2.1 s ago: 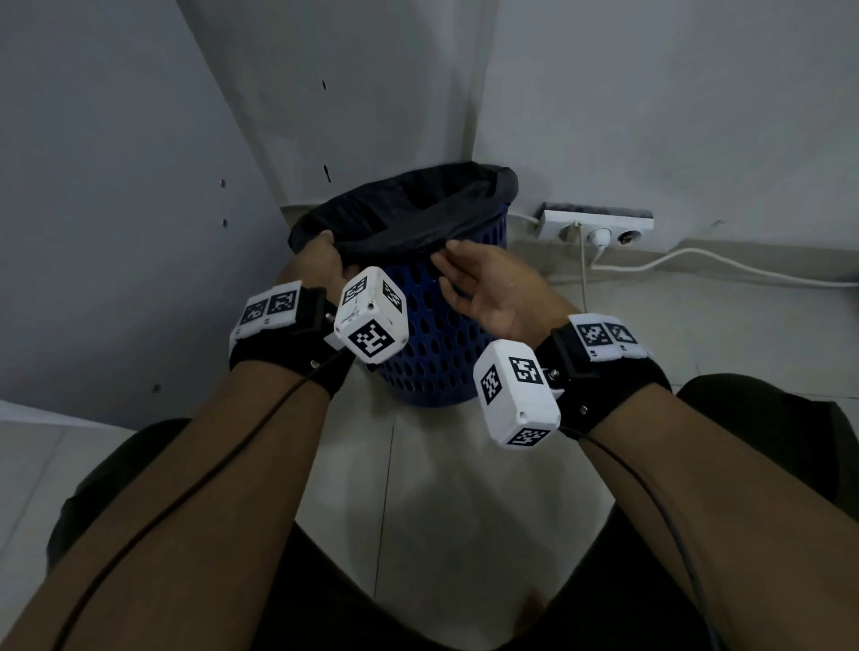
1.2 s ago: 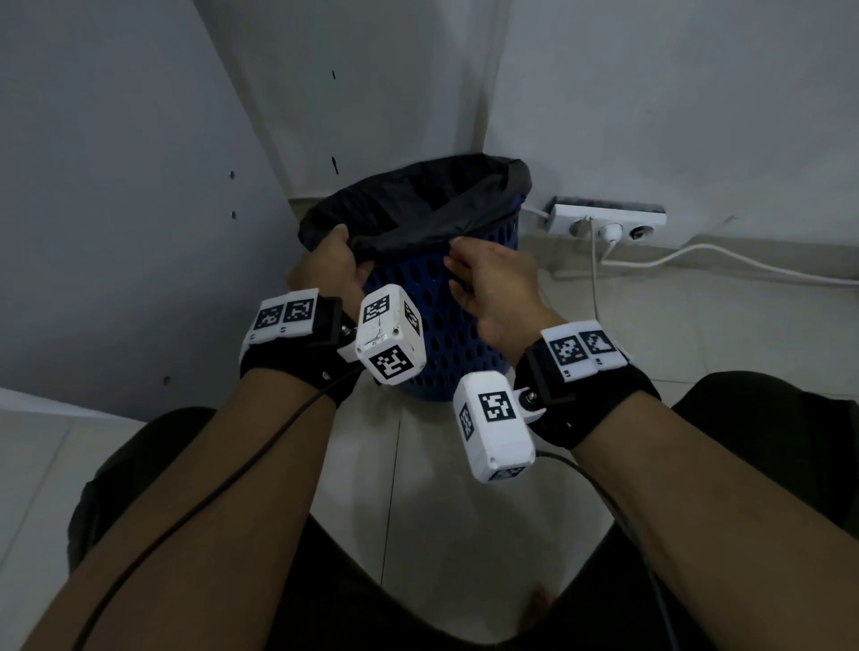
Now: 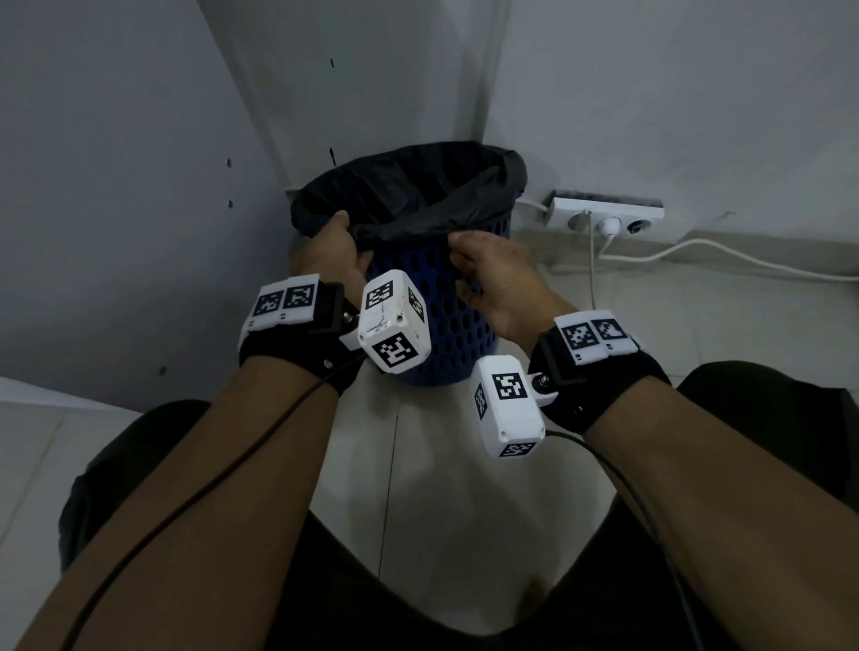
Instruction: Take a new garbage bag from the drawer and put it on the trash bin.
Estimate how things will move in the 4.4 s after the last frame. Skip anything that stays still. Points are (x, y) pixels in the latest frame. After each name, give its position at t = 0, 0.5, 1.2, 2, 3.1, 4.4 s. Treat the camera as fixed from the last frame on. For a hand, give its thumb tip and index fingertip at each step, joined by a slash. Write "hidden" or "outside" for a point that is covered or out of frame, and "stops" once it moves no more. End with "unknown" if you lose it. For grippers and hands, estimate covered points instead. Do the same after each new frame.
blue perforated trash bin: (424, 268) (422, 269) (414, 281) (404, 280) (399, 267) (423, 311)
black garbage bag: (409, 193) (408, 195) (406, 197) (386, 199) (384, 190) (406, 214)
left hand: (354, 212)/(350, 219) (351, 216)/(349, 226) (379, 216)/(383, 233) (378, 217)/(375, 236) (362, 225)/(365, 222) (362, 194)/(371, 224)
right hand: (451, 237)/(450, 236) (462, 231)/(461, 231) (444, 217)/(428, 237) (455, 216)/(459, 221) (446, 206)/(446, 224) (450, 195)/(447, 208)

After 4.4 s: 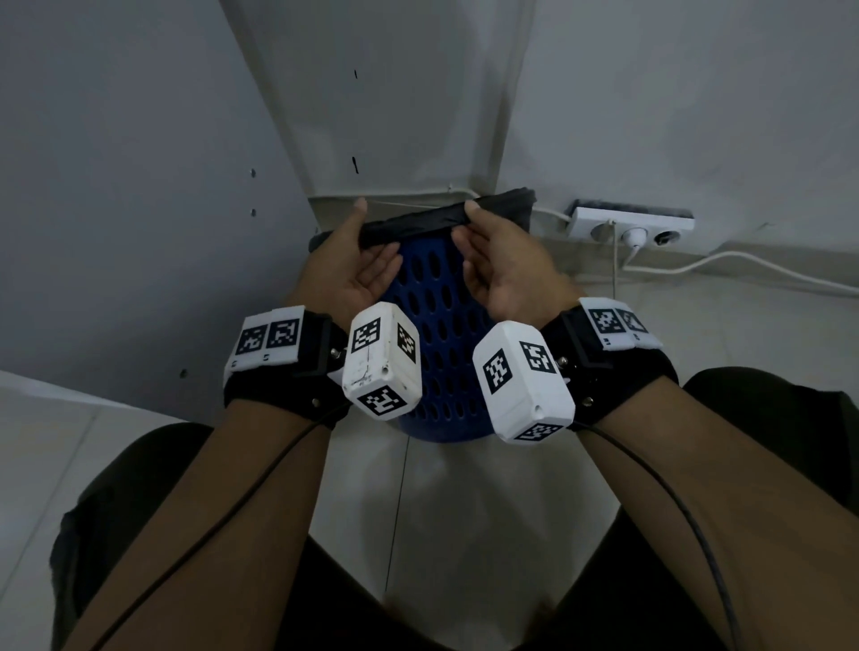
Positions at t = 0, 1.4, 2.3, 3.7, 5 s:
black garbage bag: (419, 223) (438, 215) (434, 221) (442, 225) (447, 217)
left hand: (376, 202)/(384, 233) (401, 208)/(401, 217) (398, 213)/(395, 220) (390, 212)/(386, 224) (426, 213)/(431, 224)
right hand: (464, 204)/(460, 217) (503, 215)/(491, 220) (481, 210)/(478, 235) (523, 237)/(508, 246) (485, 212)/(475, 230)

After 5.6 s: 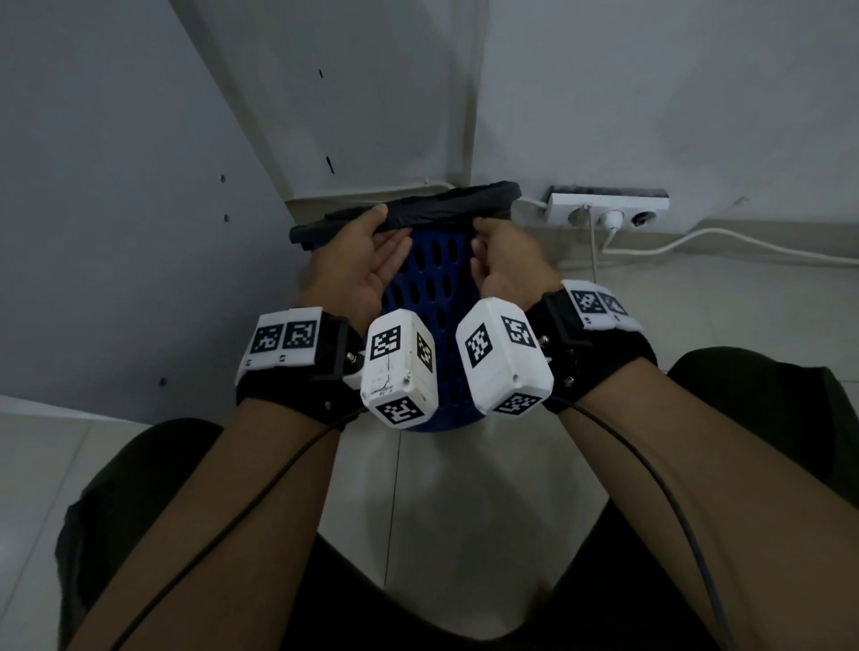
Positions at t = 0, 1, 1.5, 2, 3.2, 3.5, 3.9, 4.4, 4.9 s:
blue perforated trash bin: (427, 306) (426, 305) (421, 310) (410, 308) (398, 309) stops
black garbage bag: (413, 212) (407, 212) (402, 214) (398, 218) (392, 218) stops
left hand: (388, 210)/(391, 215) (371, 208)/(375, 215) (364, 217)/(363, 224) (364, 214)/(371, 221) (349, 209)/(349, 221) (344, 205)/(342, 217) (349, 196)/(353, 209) (335, 207)/(344, 213) (329, 204)/(337, 209)
right hand: (471, 222)/(475, 227) (464, 223)/(461, 222) (470, 215)/(475, 222) (439, 212)/(444, 235) (475, 243)/(463, 256) (471, 248)/(475, 249) (470, 216)/(469, 228) (496, 237)/(475, 253) (473, 242)/(470, 245)

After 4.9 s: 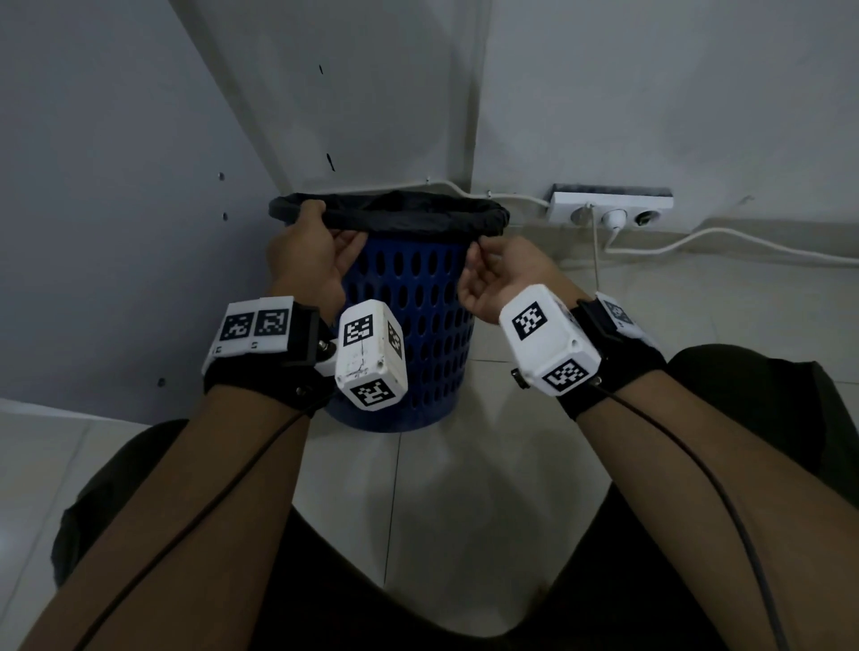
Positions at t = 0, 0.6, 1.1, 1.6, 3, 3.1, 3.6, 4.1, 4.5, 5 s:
blue perforated trash bin: (397, 309) (395, 310) (390, 308) (388, 303) (419, 286) (423, 291) (432, 295) (433, 316) (439, 345) (450, 350)
black garbage bag: (391, 213) (394, 216) (388, 214) (385, 208) (410, 236) (418, 242) (431, 270) (430, 310) (445, 339) (462, 344)
left hand: (328, 205)/(337, 210) (388, 200)/(381, 222) (379, 208)/(374, 221) (371, 202)/(367, 215) (361, 303)/(355, 293) (367, 308)/(363, 297) (331, 300)/(320, 295) (314, 292)/(331, 309) (313, 307)/(330, 338) (321, 311)/(338, 340)
right hand: (475, 244)/(471, 247) (461, 213)/(462, 230) (463, 242)/(454, 245) (471, 224)/(463, 231) (514, 243)/(511, 251) (524, 239)/(523, 248) (538, 277)/(533, 286) (438, 281)/(440, 272) (411, 354)/(421, 301) (390, 377)/(402, 334)

